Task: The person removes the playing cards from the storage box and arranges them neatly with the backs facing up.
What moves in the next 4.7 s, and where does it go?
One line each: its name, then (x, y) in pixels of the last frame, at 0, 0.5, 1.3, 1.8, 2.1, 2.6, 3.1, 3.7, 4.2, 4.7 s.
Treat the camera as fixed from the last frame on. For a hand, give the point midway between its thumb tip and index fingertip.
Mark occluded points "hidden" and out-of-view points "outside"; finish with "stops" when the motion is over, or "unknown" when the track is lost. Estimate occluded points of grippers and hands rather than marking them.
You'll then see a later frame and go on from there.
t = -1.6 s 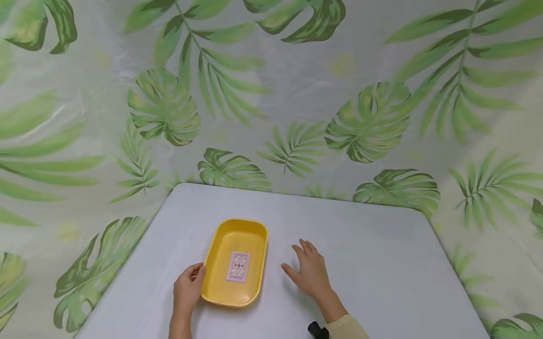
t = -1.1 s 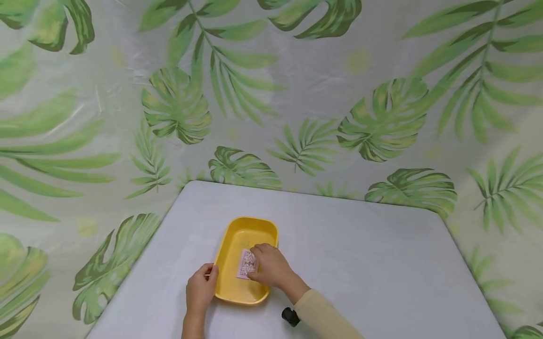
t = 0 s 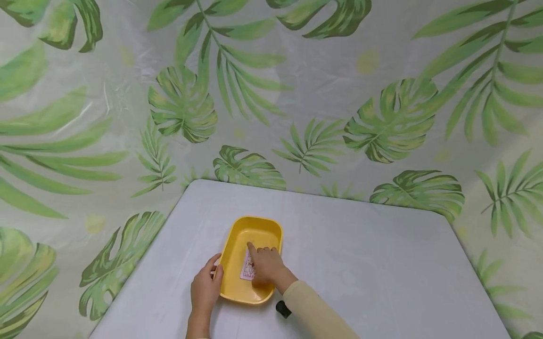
pink-backed playing card: (251, 266) (251, 266) (250, 263) (256, 255) (268, 248) (283, 246) (291, 251) (295, 264) (296, 272) (296, 271)
right hand: (254, 260) (254, 262) (253, 261) (259, 255) (272, 246) (287, 244) (295, 249) (298, 262) (298, 270) (299, 271)

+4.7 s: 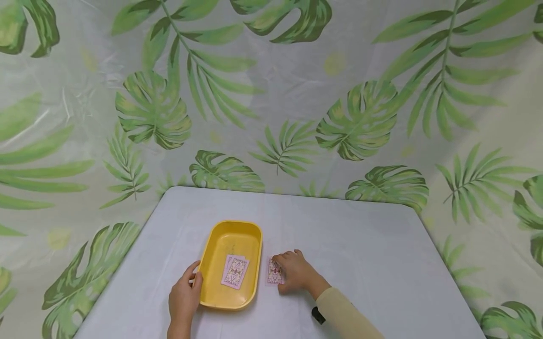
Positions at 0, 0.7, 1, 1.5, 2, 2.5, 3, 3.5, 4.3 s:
right hand: (280, 271) (268, 245) (259, 240) (241, 253) (234, 266) (233, 269) stops

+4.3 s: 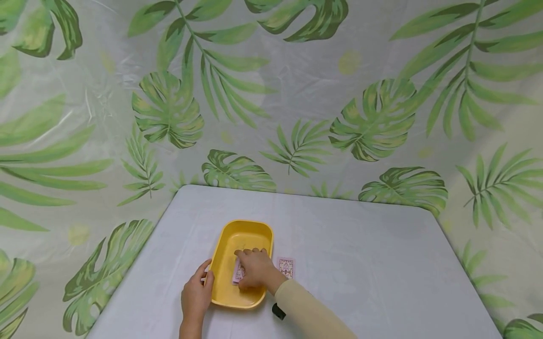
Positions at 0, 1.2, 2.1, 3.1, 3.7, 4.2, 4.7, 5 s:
pink-backed playing card: (243, 268) (257, 255) (278, 257) (300, 269) (305, 272) stops
right hand: (241, 267) (255, 256) (278, 257) (299, 269) (305, 272) stops

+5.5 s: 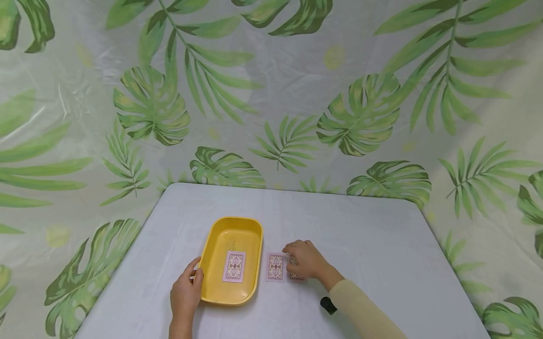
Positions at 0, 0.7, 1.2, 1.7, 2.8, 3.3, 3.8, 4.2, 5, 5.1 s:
pink-backed playing card: (234, 266) (234, 266) (234, 266) (234, 266) (233, 267) (233, 267) (231, 267) (234, 263) (247, 252) (248, 251)
right hand: (288, 257) (268, 244) (253, 248) (242, 257) (240, 265) (239, 265) (236, 265) (238, 265) (252, 255) (254, 255)

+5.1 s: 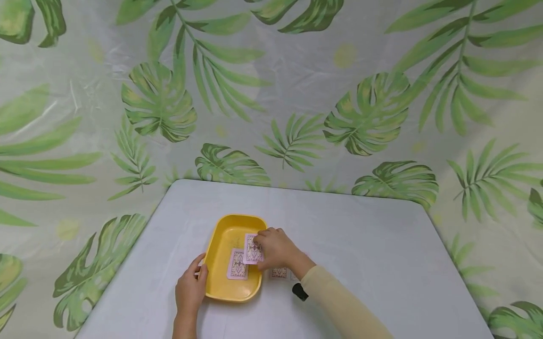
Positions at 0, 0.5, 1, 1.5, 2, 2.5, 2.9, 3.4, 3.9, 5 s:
pink-backed playing card: (253, 249) (269, 246) (284, 246) (299, 252) (308, 258) (316, 264) (320, 266) stops
right hand: (259, 252) (274, 248) (287, 248) (303, 254) (312, 260) (320, 265) (325, 269) (326, 269) (319, 261) (263, 244)

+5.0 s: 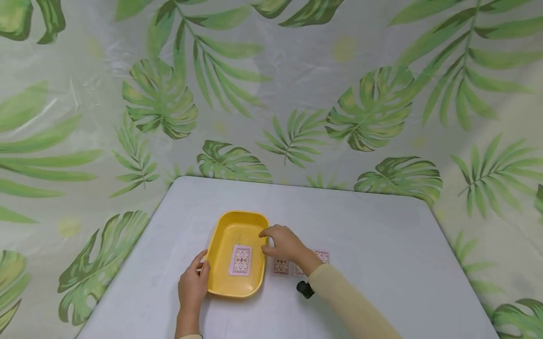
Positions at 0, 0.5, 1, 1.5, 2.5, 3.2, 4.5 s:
pink-backed playing card: (241, 260) (241, 260) (240, 261) (240, 261) (240, 258) (257, 243) (297, 248)
right hand: (265, 241) (247, 253) (246, 257) (246, 257) (245, 256) (261, 242) (299, 247)

